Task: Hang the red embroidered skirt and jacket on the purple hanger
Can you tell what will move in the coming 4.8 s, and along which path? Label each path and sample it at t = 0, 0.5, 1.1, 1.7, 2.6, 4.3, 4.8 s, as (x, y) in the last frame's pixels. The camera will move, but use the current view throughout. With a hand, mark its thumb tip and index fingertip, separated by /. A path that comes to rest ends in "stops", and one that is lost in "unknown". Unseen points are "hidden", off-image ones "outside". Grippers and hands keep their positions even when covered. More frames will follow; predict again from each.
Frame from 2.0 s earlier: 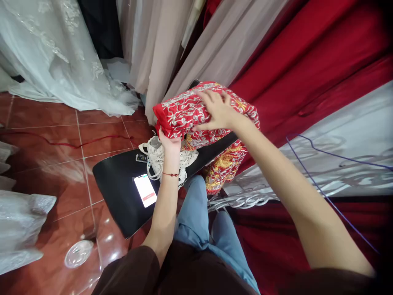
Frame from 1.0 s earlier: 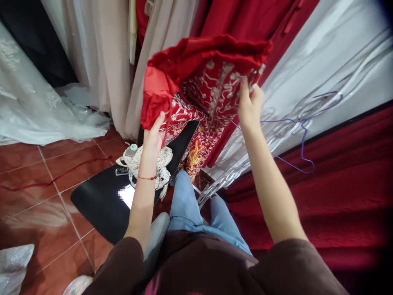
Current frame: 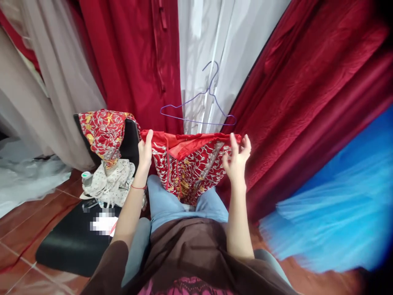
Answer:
red embroidered skirt: (190, 164) (189, 161) (202, 159) (204, 162) (200, 154) (192, 153) (201, 145)
left hand: (151, 131)/(153, 139) (158, 134)/(151, 132) (206, 124)/(205, 123) (202, 132)/(199, 134) (201, 132)/(199, 133) (149, 106)/(148, 111) (180, 91)/(175, 95)
right hand: (227, 153)/(231, 135) (222, 137)/(217, 134) (235, 135)/(230, 134) (243, 123)/(238, 123) (223, 121)/(217, 115) (217, 127)/(217, 127) (227, 125)/(228, 126)

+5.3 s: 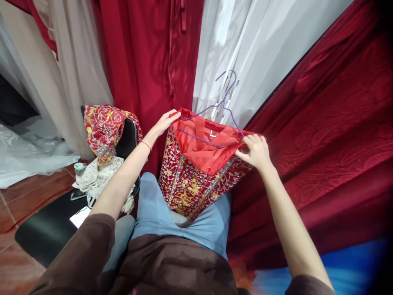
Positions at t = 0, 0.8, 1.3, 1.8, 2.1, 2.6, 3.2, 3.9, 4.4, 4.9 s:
red embroidered skirt: (200, 166) (197, 168) (195, 167) (189, 169) (190, 169) (189, 169) (202, 161) (199, 159) (199, 156) (196, 156)
purple wire hanger: (215, 119) (220, 108) (217, 109) (216, 110) (218, 106) stops
right hand: (234, 148)/(240, 146) (203, 124)/(201, 121) (195, 129)/(192, 128) (194, 127)/(189, 125) (193, 98)/(192, 100) (194, 115)/(191, 114) (186, 166)/(186, 167) (186, 168)/(185, 173) (180, 168)/(180, 171) (178, 168)/(177, 169)

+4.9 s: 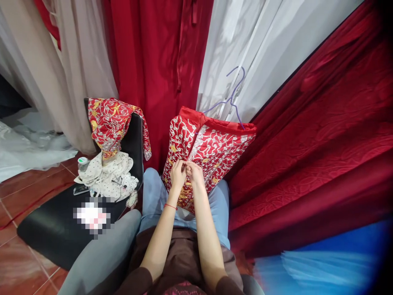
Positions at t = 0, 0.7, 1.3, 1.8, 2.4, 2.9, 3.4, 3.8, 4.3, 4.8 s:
red embroidered skirt: (204, 152) (200, 155) (198, 158) (199, 158) (201, 152) (205, 151) (206, 154) (203, 153) (200, 150) (199, 150)
left hand: (185, 166)/(186, 167) (184, 163)/(184, 166) (185, 165)/(185, 168) (186, 166)/(185, 170) (186, 163)/(189, 166) (200, 166)/(201, 166) (200, 169)/(201, 171) (200, 171)/(199, 170) (196, 170)/(196, 169) (183, 169)/(185, 174)
right hand: (187, 162)/(186, 163) (193, 133)/(191, 134) (197, 123)/(196, 128) (192, 112)/(196, 118) (200, 168)/(198, 169) (201, 179)/(193, 176) (202, 178)/(199, 178) (200, 176)/(202, 170) (195, 176)/(196, 176) (193, 173)/(192, 173)

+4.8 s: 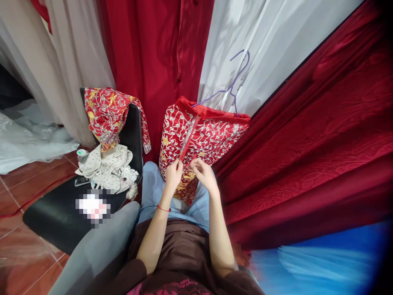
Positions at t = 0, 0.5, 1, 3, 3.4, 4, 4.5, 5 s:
red embroidered skirt: (199, 143) (199, 143) (199, 143) (201, 141) (201, 142) (198, 148) (199, 147) (201, 151)
left hand: (181, 162)/(184, 167) (189, 163)/(190, 170) (185, 161)/(184, 170) (208, 168)/(210, 166) (199, 154)/(199, 153) (171, 112)/(173, 118) (197, 114)/(188, 108) (196, 116)/(195, 115)
right hand: (191, 166)/(191, 166) (192, 160)/(193, 157) (196, 161)/(194, 164) (190, 162)/(190, 161) (204, 148)/(198, 153) (234, 128)/(228, 133) (198, 111)/(197, 116) (197, 115)/(198, 120)

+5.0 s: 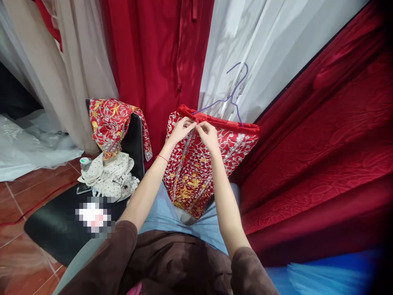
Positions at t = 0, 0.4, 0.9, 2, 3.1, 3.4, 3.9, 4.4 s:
left hand: (196, 124)/(195, 124) (191, 124)/(190, 125) (193, 117)/(193, 122) (184, 115)/(182, 118) (184, 113)/(184, 110) (182, 109)/(183, 108) (180, 110)/(180, 109) (177, 114)/(178, 113)
right hand: (197, 124)/(197, 129) (204, 122)/(206, 127) (208, 127)/(201, 129) (217, 124)/(214, 125) (255, 138)/(258, 136) (251, 134)/(249, 129) (256, 131)/(256, 133) (259, 140)/(256, 136)

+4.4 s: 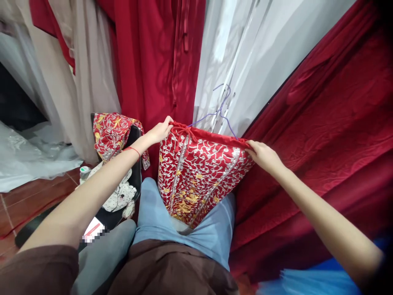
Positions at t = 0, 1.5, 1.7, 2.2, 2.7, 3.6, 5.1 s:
red embroidered skirt: (198, 170) (196, 174) (194, 171) (189, 165) (189, 165) (189, 165) (199, 169)
red embroidered jacket: (112, 134) (112, 134) (112, 134) (105, 133) (124, 127) (174, 187) (152, 162)
left hand: (172, 125)/(173, 124) (173, 127)/(175, 124) (161, 134)/(158, 126) (111, 141)/(113, 142) (147, 141)/(144, 142) (168, 155)/(170, 154) (153, 131)/(150, 134)
right hand: (246, 148)/(244, 145) (242, 150)/(242, 144) (239, 150)/(239, 143) (204, 172)/(204, 166) (194, 172)/(197, 164) (211, 171)/(212, 179) (179, 139)/(183, 132)

